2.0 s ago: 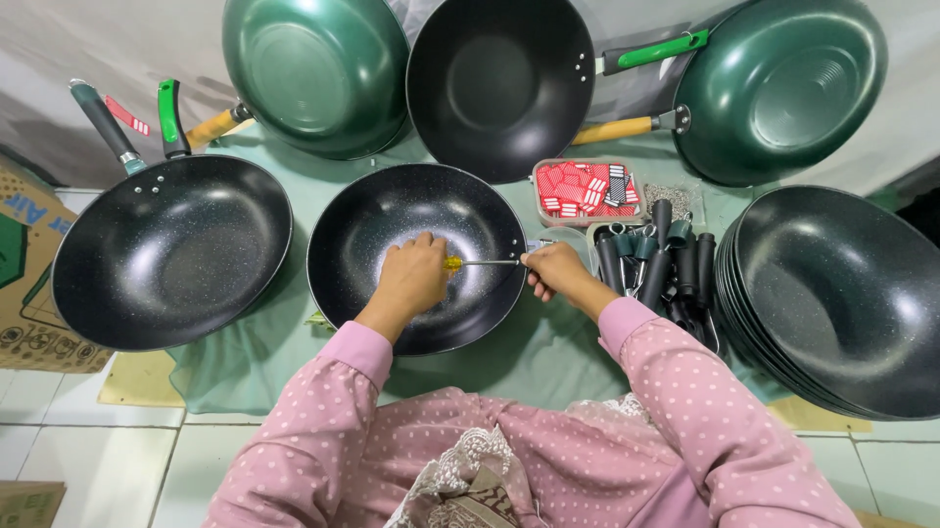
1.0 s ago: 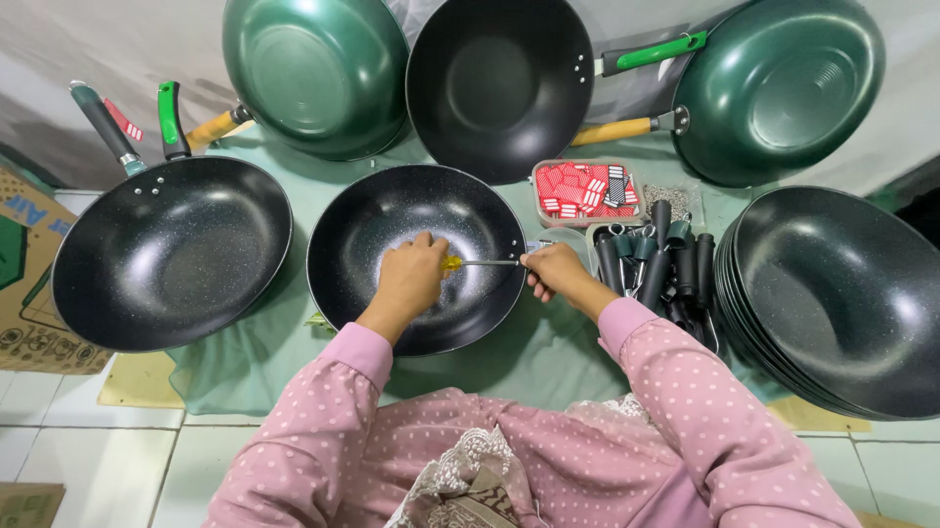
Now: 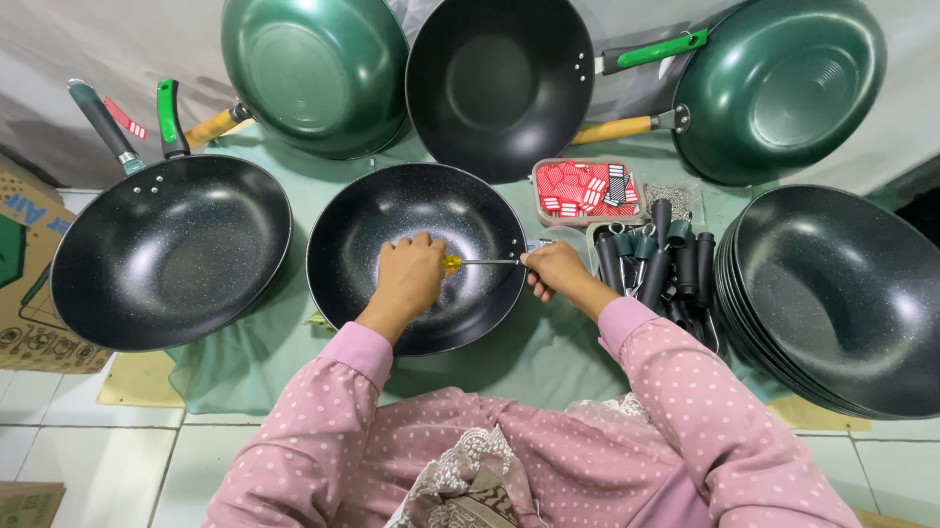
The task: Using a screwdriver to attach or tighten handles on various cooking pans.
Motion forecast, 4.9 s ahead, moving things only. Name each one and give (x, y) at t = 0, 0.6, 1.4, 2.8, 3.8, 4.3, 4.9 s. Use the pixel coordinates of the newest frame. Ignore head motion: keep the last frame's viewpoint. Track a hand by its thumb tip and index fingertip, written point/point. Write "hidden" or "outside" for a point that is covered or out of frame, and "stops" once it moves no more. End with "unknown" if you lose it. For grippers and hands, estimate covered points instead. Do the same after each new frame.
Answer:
right hand: (526, 258)/(526, 273) (527, 258)/(527, 273) (526, 257)/(526, 268) (527, 258)/(526, 271) (526, 256)/(526, 273) (538, 248)/(538, 268) (527, 237)/(526, 238)

